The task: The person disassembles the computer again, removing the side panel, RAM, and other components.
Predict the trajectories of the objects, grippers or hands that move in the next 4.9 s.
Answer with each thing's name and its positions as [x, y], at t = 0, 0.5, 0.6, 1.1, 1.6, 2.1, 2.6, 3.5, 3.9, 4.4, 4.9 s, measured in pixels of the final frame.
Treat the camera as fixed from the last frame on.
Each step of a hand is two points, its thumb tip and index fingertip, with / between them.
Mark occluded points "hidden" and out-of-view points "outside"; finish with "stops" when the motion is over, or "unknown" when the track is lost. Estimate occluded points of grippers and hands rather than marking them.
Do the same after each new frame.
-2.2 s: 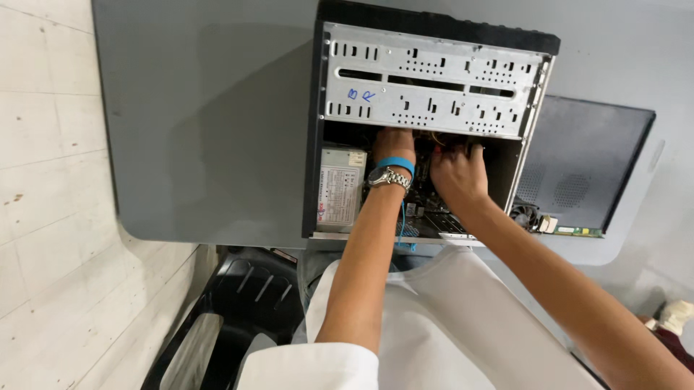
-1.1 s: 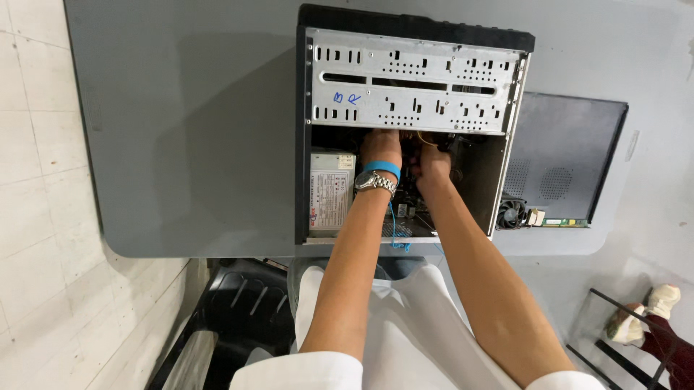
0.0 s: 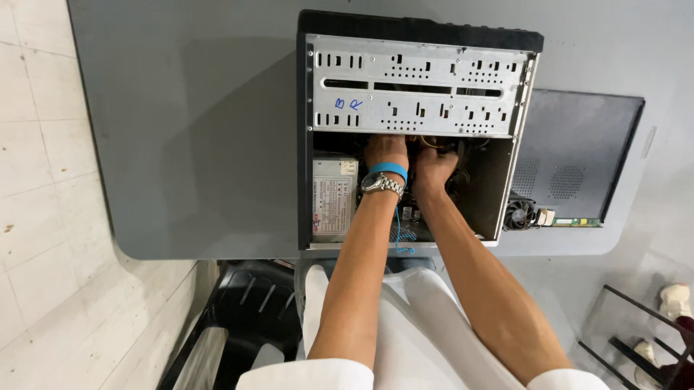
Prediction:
black SATA data cable: hidden hidden hidden hidden [483, 148] [486, 155] [488, 192] [633, 217] [611, 206] [604, 202] [604, 202]
left hand: [396, 137]/[400, 145] [403, 133]/[405, 145] [399, 134]/[403, 146] [399, 139]/[405, 144] [397, 139]/[404, 140] [401, 137]/[408, 140] [406, 156]/[406, 155] [326, 209]/[305, 179] [327, 207]/[308, 178] [324, 207]/[305, 178] [440, 161]/[471, 115]
right hand: [429, 146]/[419, 151] [427, 145]/[430, 150] [427, 149]/[424, 157] [437, 177]/[433, 156] [430, 155]/[427, 167] [433, 152]/[436, 157] [445, 221]/[440, 206] [579, 223]/[581, 220] [565, 217]/[568, 209] [581, 212]/[556, 225] [456, 147]/[446, 159]

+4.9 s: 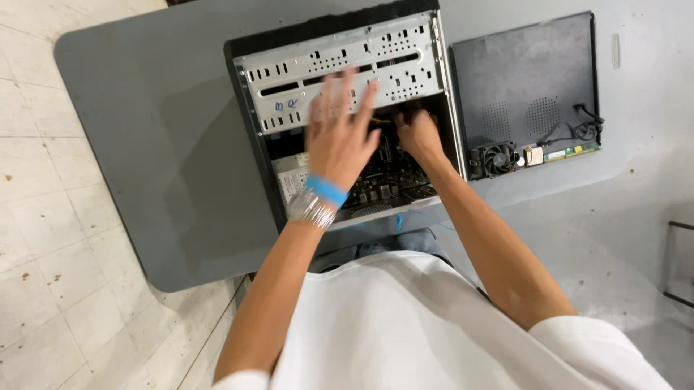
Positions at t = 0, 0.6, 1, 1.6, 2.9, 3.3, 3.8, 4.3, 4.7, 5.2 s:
silver hard disk drive: hidden hidden hidden [410, 113] [409, 149] [544, 166] [544, 99] [518, 90] [496, 100] [500, 110]
left hand: [377, 133]/[375, 84] [386, 85]/[424, 56] [380, 84]/[426, 55] [328, 147]/[309, 113] [330, 174]/[325, 140] [334, 173]/[326, 138] [333, 173]/[331, 141] stops
right hand: [400, 120]/[398, 134] [398, 124]/[403, 139] [399, 139]/[403, 146] [389, 122]/[409, 108] [408, 173]/[415, 176] [577, 211]/[576, 187] [562, 104]/[569, 99] [509, 111]/[523, 102] [475, 128]/[501, 109] [524, 115]/[521, 95]

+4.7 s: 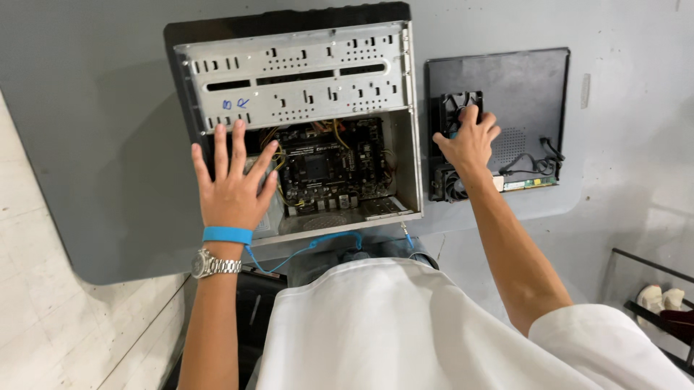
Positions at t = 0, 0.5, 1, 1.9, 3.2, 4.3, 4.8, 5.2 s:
silver hard disk drive: [462, 117] [464, 128] [457, 126] stops
left hand: [273, 176]/[278, 146] [273, 175]/[277, 145] [273, 174]/[277, 144] [277, 175]/[277, 147] [221, 179]/[183, 148] [221, 176]/[183, 147] [221, 175]/[187, 147] [216, 173]/[180, 145]
right hand: [439, 143]/[466, 127] [486, 136]/[487, 115] [458, 125]/[481, 111] [545, 165]/[546, 162] [339, 156]/[351, 143] [375, 165]/[375, 147] [389, 136]/[381, 132] [397, 143]/[388, 134]

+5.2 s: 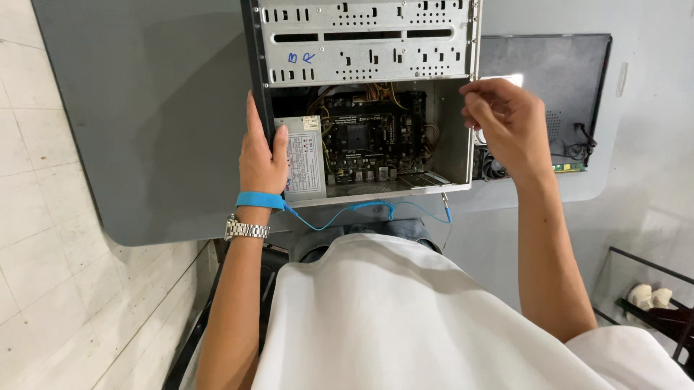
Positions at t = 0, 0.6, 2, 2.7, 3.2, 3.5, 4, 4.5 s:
multicolored power cable bundle: [378, 92] [378, 92] [378, 92] [378, 92] [378, 92] [359, 89] [365, 88] [365, 90]
left hand: [281, 129]/[249, 97] [280, 131]/[246, 99] [284, 135]/[253, 103] [283, 135]/[252, 103] [280, 132]/[247, 101] [283, 133]/[249, 102] [321, 145]/[319, 104] [321, 148]/[320, 102]
right hand: [476, 106]/[466, 97] [420, 149]/[422, 136] [439, 152]/[436, 145] [436, 165]/[438, 163] [377, 135]/[374, 129] [369, 115]/[367, 119] [373, 115]/[370, 115] [373, 121]/[369, 120]

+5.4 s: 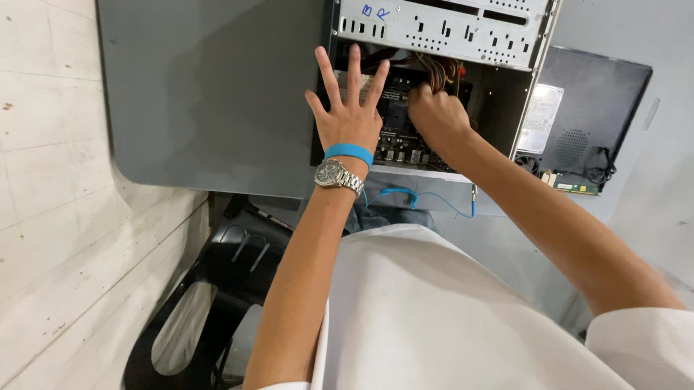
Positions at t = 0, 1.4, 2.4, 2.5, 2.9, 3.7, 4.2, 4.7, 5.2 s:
yellow and black CPU power cable: [374, 92] [374, 92] [375, 95] [375, 95] [376, 92] [400, 59] [393, 96] stops
left hand: [371, 110]/[389, 64] [376, 121]/[384, 103] [364, 125]/[377, 95] [364, 125]/[376, 96] [362, 125]/[374, 97] [371, 126]/[378, 94] [403, 180]/[400, 116] [375, 170]/[364, 127] [285, 243]/[278, 225]
right hand: [433, 117]/[424, 105] [505, 163]/[501, 153] [379, 157]/[381, 153] [379, 158]/[381, 156] [378, 156]/[385, 154] [408, 105]/[404, 84] [550, 215]/[530, 229] [486, 171]/[491, 155] [549, 246]/[547, 223]

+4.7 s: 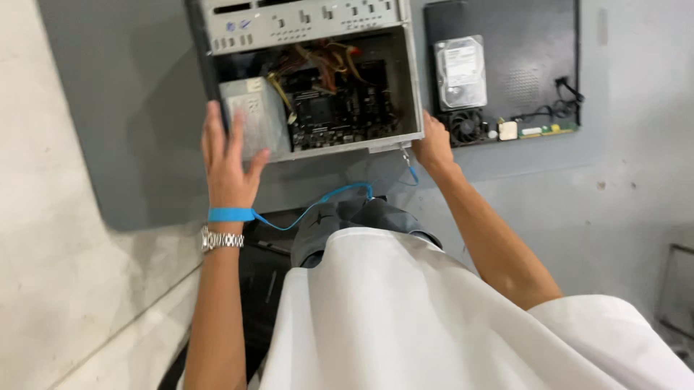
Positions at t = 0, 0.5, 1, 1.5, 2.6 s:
long screwdriver with black handle: hidden [478, 121] [303, 210] [270, 225] [260, 231]
left hand: [267, 157]/[240, 122] [214, 246]/[209, 233] [252, 198]/[261, 183] [244, 180]/[259, 175] [241, 178]/[256, 179]
right hand: [418, 136]/[419, 119] [468, 183]/[460, 160] [319, 256]/[321, 245] [274, 268]/[281, 263] [262, 269]/[259, 270]

